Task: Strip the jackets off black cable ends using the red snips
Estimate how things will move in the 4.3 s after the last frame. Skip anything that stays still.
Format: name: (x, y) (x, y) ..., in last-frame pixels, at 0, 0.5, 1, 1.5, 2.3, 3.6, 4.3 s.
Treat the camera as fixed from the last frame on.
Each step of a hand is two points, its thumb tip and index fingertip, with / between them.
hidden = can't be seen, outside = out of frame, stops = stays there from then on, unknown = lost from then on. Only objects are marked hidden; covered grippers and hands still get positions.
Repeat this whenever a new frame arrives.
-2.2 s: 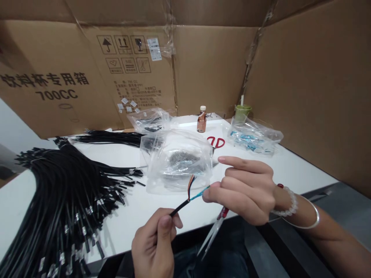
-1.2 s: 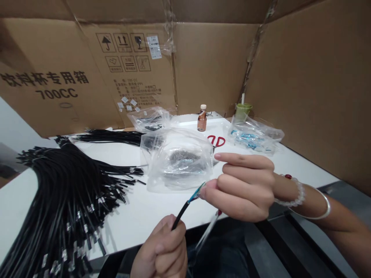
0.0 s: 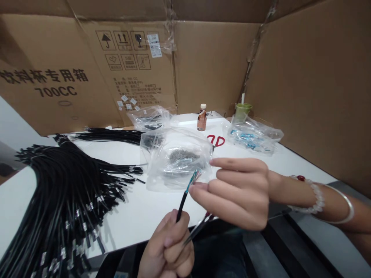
black cable: (182, 205) (176, 190) (187, 180) (187, 180) (188, 184) (205, 187) (202, 193)
red snips: (198, 227) (212, 193) (206, 172) (207, 176) (208, 176) (233, 184) (226, 195)
left hand: (175, 213)/(166, 244) (172, 196)/(183, 213) (186, 182)/(193, 199) (186, 182)/(193, 199) (186, 185)/(193, 203) (201, 194)/(206, 201) (198, 194)/(188, 226)
right hand: (199, 197)/(199, 195) (199, 203)/(205, 205) (202, 176)/(208, 183) (201, 178)/(209, 185) (203, 177)/(213, 187) (227, 182)/(218, 180) (225, 179)/(215, 183)

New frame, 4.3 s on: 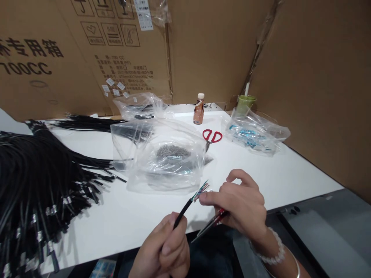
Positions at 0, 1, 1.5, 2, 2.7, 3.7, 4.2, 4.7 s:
black cable: (183, 212) (187, 205) (179, 219) (182, 219) (184, 213) hidden hidden (150, 220)
red snips: (213, 222) (226, 196) (206, 249) (200, 235) (213, 208) (197, 183) (301, 113) (222, 177)
left hand: (177, 213)/(162, 250) (178, 205)/(187, 227) (169, 226)/(183, 215) (175, 222)/(184, 239) (182, 213)/(191, 232) (202, 251)/(201, 270) unknown
right hand: (214, 198)/(200, 199) (216, 186)/(203, 194) (199, 217)/(191, 228) (202, 212)/(195, 215) (193, 207)/(198, 204) (183, 191)/(192, 196) (299, 109)/(293, 114) (212, 166)/(204, 165)

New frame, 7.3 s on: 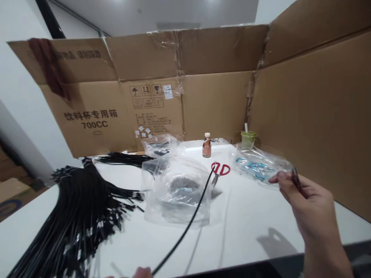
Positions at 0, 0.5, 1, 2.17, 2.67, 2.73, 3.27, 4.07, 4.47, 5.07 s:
black cable: hidden hidden (210, 217) (185, 249) (244, 191) (243, 187) (226, 185) (248, 213) (218, 222) (222, 215)
red snips: (296, 180) (221, 229) (221, 225) (197, 268) (259, 204) (258, 199) (239, 195) (212, 212) (234, 199) (233, 193)
short black cable jacket piece: hidden hidden (187, 187) (150, 217) hidden hidden hidden hidden hidden hidden
right hand: (275, 175)/(274, 180) (209, 232)/(212, 243) (202, 229)/(224, 239) (201, 267)/outside (241, 195)/(246, 214) (242, 193)/(246, 213) (232, 196)/(235, 204) (205, 210)/(205, 221) (238, 203)/(240, 204) (234, 197)/(237, 197)

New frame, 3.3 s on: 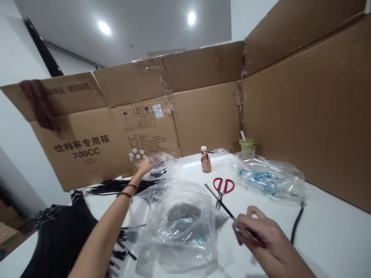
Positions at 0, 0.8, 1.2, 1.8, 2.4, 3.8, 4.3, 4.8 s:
black cable: (233, 218) (269, 272) outside (234, 272) (228, 276) outside (228, 276) outside
red snips: (252, 236) outside (248, 230) (245, 220) (254, 224) stops
left hand: (160, 159)/(157, 155) (191, 246)/(205, 259) outside outside (217, 277)/outside outside outside outside
right hand: (243, 234)/(249, 249) (208, 272)/outside (253, 234)/(256, 236) (248, 225)/(251, 224) (224, 255)/(212, 238) (236, 273)/outside (238, 264)/(225, 271) (227, 244)/(233, 274)

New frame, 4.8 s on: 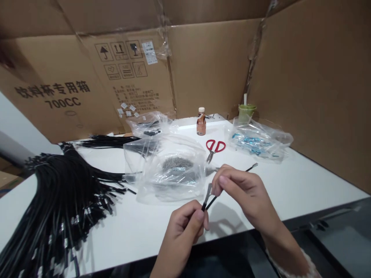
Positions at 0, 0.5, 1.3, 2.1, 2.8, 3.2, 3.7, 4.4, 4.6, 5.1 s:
black cable: (210, 204) (223, 203) (216, 200) (201, 199) (203, 199) (202, 200) (198, 201) (196, 207) stops
left hand: (203, 207)/(202, 231) (212, 208)/(208, 233) (208, 220)/(214, 240) (212, 227)/(219, 240) (223, 239)/(227, 258) (224, 243)/(227, 262) (219, 236)/(222, 258) (196, 207)/(202, 225) stops
right hand: (217, 178)/(217, 198) (227, 184)/(228, 200) (216, 215)/(203, 203) (222, 226)/(228, 222) (236, 242)/(232, 249) (232, 252)/(231, 244) (216, 234)/(218, 232) (203, 212)/(203, 205) (189, 219)/(201, 204) (200, 201)/(201, 202)

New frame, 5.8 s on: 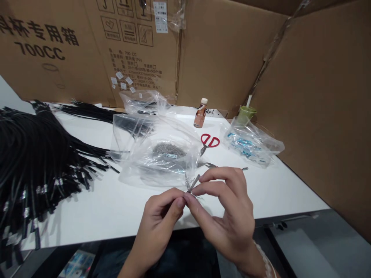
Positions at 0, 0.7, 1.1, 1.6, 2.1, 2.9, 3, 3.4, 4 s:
black cable: (188, 193) (195, 188) (187, 193) (186, 189) (186, 190) (184, 205) (184, 206) (184, 211) (182, 212)
left hand: (185, 197)/(186, 215) (183, 197)/(185, 220) (178, 211)/(193, 222) (179, 210)/(188, 211) (181, 210)/(199, 198) (175, 243)/(176, 263) (174, 246)/(174, 268) (173, 254)/outside (169, 252)/outside
right hand: (192, 191)/(194, 195) (191, 213)/(181, 224) (247, 204)/(210, 198) (177, 226)/(189, 230) (193, 224)/(201, 228) (183, 252)/(184, 253) (179, 255)/(183, 255) outside/(178, 277) outside/(186, 275)

